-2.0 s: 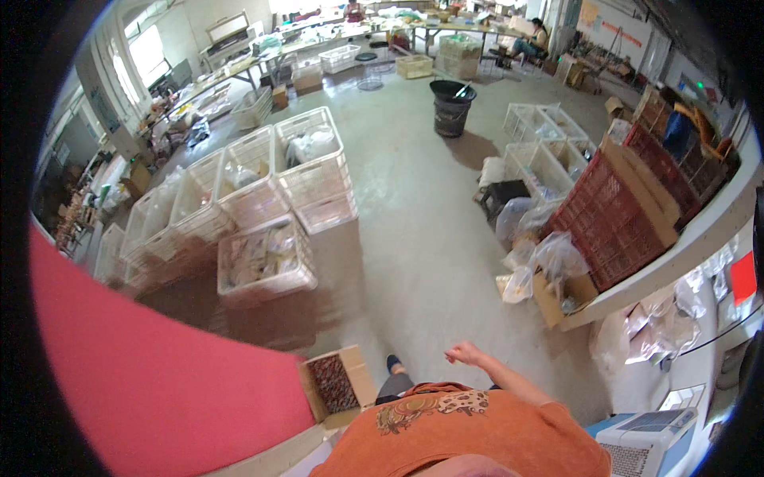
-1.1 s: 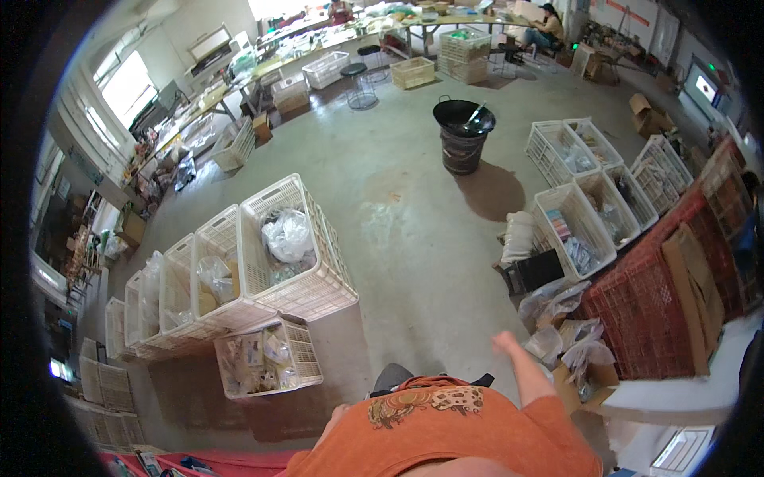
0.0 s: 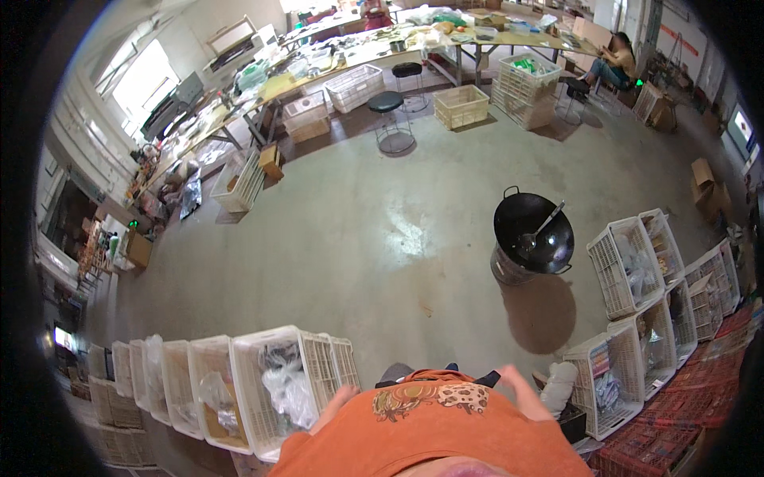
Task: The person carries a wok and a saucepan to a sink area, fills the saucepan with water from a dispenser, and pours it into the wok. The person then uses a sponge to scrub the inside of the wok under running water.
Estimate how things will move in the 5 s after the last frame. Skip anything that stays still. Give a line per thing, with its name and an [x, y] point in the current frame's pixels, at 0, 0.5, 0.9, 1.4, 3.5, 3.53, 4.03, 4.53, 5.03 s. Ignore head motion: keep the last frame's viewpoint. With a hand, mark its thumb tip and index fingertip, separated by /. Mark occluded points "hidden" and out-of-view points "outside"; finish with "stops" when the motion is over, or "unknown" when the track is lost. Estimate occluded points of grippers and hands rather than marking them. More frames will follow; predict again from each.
round black stool: [386, 103] [386, 103] [386, 103] [386, 103] [371, 96] [369, 98] [353, 130] [357, 113] [360, 104]
left hand: [360, 383]/[358, 392] [357, 304]/[356, 312] [368, 176]/[369, 187] [358, 209]/[360, 219] [364, 97]/[365, 102] [361, 98]/[362, 104] [345, 130]/[347, 135] [359, 115]/[357, 116] [373, 66]/[369, 64]
right hand: [492, 372]/[496, 379] [487, 284]/[491, 288] [492, 280]/[492, 281] [469, 154]/[472, 159] [433, 156]/[432, 160] [433, 157]/[432, 161] [430, 140]/[429, 143] [426, 126]/[429, 130] [427, 110]/[428, 113]

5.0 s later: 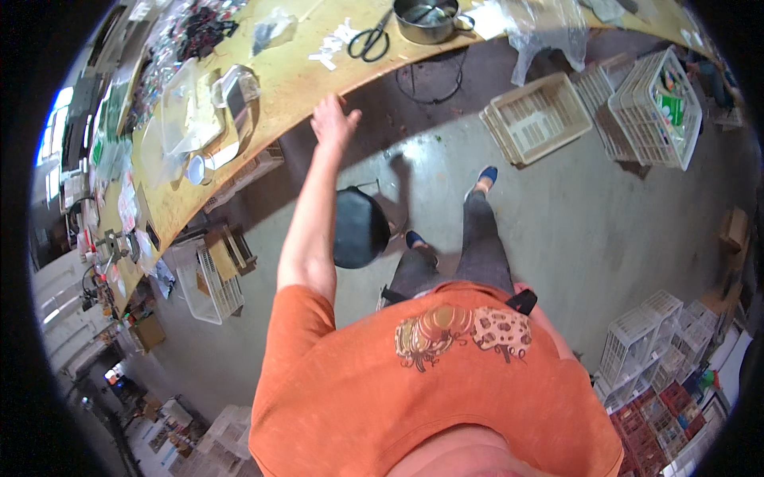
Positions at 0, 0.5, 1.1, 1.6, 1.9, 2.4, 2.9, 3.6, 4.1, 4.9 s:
left hand: [355, 114]/[341, 105] [339, 98]/[338, 98] stops
right hand: [512, 286]/[510, 289] [544, 235]/[542, 239] [549, 198]/[548, 200] [541, 207]/[539, 210] [544, 203]/[543, 206] [554, 205]/[551, 209] [562, 206]/[558, 209] [564, 200]/[560, 203] [576, 215]/[573, 217] [573, 195]/[570, 198]

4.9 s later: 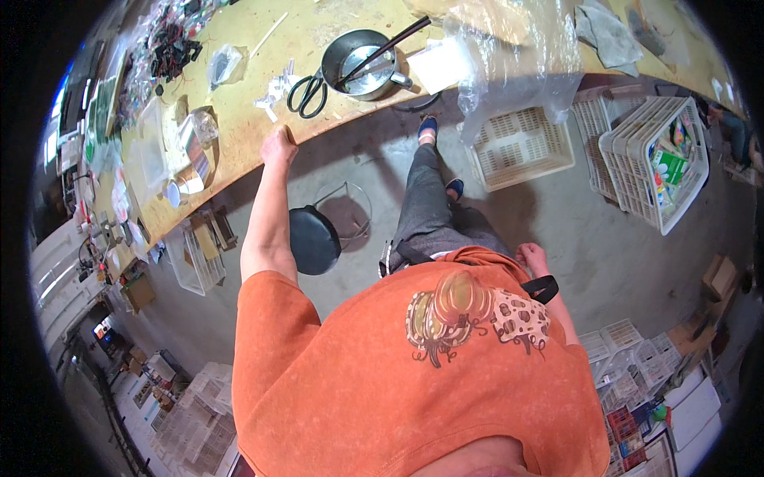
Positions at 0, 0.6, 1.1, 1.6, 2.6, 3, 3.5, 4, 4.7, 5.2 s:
steel saucepan: [359, 64] [359, 64] [359, 64] [359, 64] [359, 64] [359, 64] [359, 64] [359, 64] [385, 98] [408, 177]
pair of dark chopsticks: [383, 51] [383, 51] [383, 51] [383, 51] [383, 51] [383, 51] [383, 51] [427, 45] [423, 156] [437, 233]
left hand: [288, 142]/[288, 140] [289, 139]/[288, 138] [288, 139]/[289, 136] [289, 139]/[289, 138] [291, 141]/[291, 136] [300, 146]/[295, 142] [301, 147]/[296, 144] [358, 141]/[353, 111] [358, 130]/[349, 100] [334, 77]/[328, 61]
right hand: [520, 245]/[517, 247] [536, 246]/[535, 247] unknown

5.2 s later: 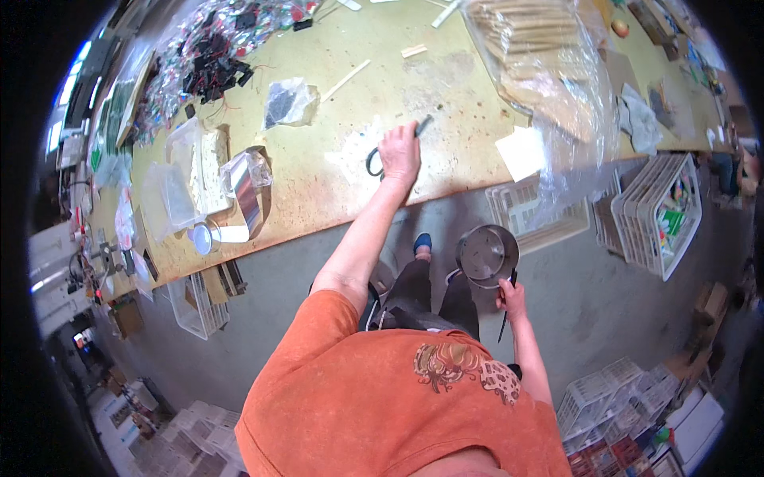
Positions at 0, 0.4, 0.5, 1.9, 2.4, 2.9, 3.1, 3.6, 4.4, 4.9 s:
steel saucepan: [487, 255] [476, 261] [476, 263] [470, 269] [471, 250] [476, 221] [478, 217] [494, 218] [494, 216] [483, 233]
pair of dark chopsticks: [507, 304] [498, 304] [498, 305] [497, 297] [495, 295] [495, 275] [496, 270] [507, 274] [509, 268] [502, 285]
black-handled scissors: [402, 143] [384, 156] stops
white paper tissue: [522, 153] [522, 153] [522, 153] [552, 473] [424, 165] [423, 92] [447, 115] [497, 102] [494, 176] [482, 211]
left hand: [414, 144]/[411, 126] [512, 160]/[519, 144] [520, 157]/[525, 139] outside [419, 169]/[422, 156] [417, 99]/[423, 88] [442, 127]/[449, 120] [486, 106]/[495, 98] [475, 176]/[492, 167] [461, 202]/[477, 189]
right hand: [501, 279]/[503, 293] [486, 285]/[485, 298] [487, 286]/[485, 300] [485, 288]/[487, 300] [482, 272]/[480, 285] [485, 247]/[480, 257] [485, 242]/[482, 253] [500, 245]/[495, 255] [501, 240]/[497, 250] [494, 256]/[492, 268]

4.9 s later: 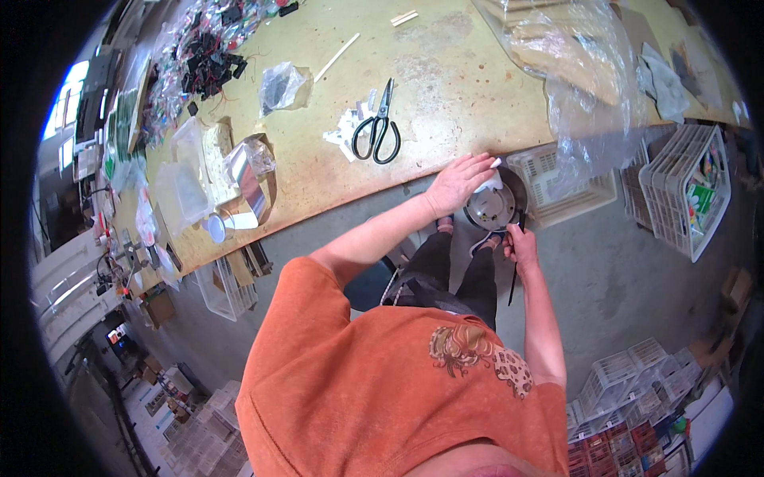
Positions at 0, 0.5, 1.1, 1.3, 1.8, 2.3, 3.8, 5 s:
steel saucepan: [494, 200] [483, 227] [530, 277] [535, 301] [536, 348] [556, 379] [504, 409] [499, 448]
pair of dark chopsticks: [517, 256] [504, 267] [522, 327] [522, 341] [518, 364] [526, 395] [476, 418] [476, 457]
white paper tissue: [491, 176] [477, 209] [477, 215] [515, 263] [508, 310] [515, 319] hidden hidden
left hand: [468, 168]/[485, 153] [458, 209]/[475, 197] [477, 211]/[478, 211] [510, 260]/[513, 257] [506, 313]/[504, 309] [518, 322]/[519, 320] [476, 281]/[467, 280] [523, 410]/[526, 405]
right hand: [509, 225]/[507, 238] [495, 254]/[492, 264] [525, 307]/[515, 315] [525, 329]/[513, 332] [518, 366]/[510, 356] [533, 390]/[520, 387] [486, 415]/[474, 411] [486, 458]/[479, 457]

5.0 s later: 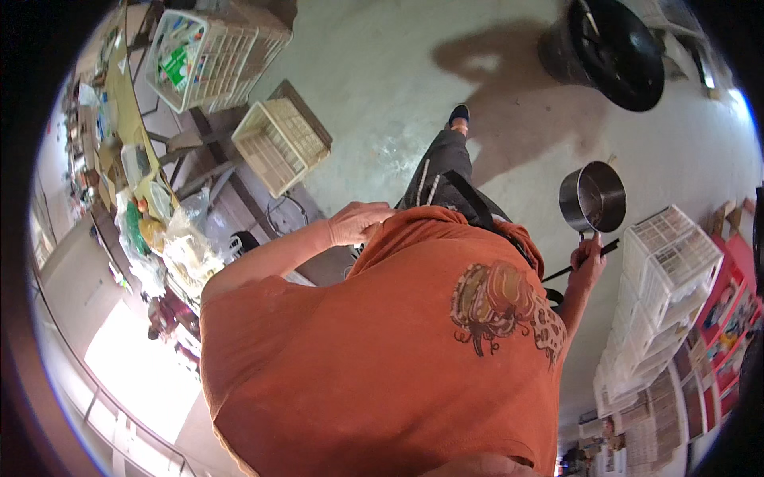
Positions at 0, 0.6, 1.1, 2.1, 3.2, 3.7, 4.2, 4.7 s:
steel saucepan: [592, 198] [609, 147] [607, 129] [605, 146] [611, 130] [606, 101] [631, 114] [628, 64]
pair of dark chopsticks: [583, 261] [626, 205] [630, 190] [622, 200] [614, 193] [611, 178] [629, 168] [638, 106]
white paper tissue: hidden [383, 200] [398, 191] [446, 165] hidden hidden hidden hidden
left hand: [387, 236]/[398, 217] [390, 197]/[387, 194] [465, 208]/[475, 190] [443, 177]/[448, 162] [457, 133]/[457, 125] [448, 115]/[446, 115] [462, 80]/[471, 79] [535, 88]/[536, 90]
right hand: [600, 236]/[588, 252] [629, 175]/[626, 198] [630, 159]/[625, 179] [620, 177]/[613, 195] [616, 163]/[606, 182] [609, 145]/[600, 161] [635, 135]/[625, 147] [634, 78]/[631, 82]

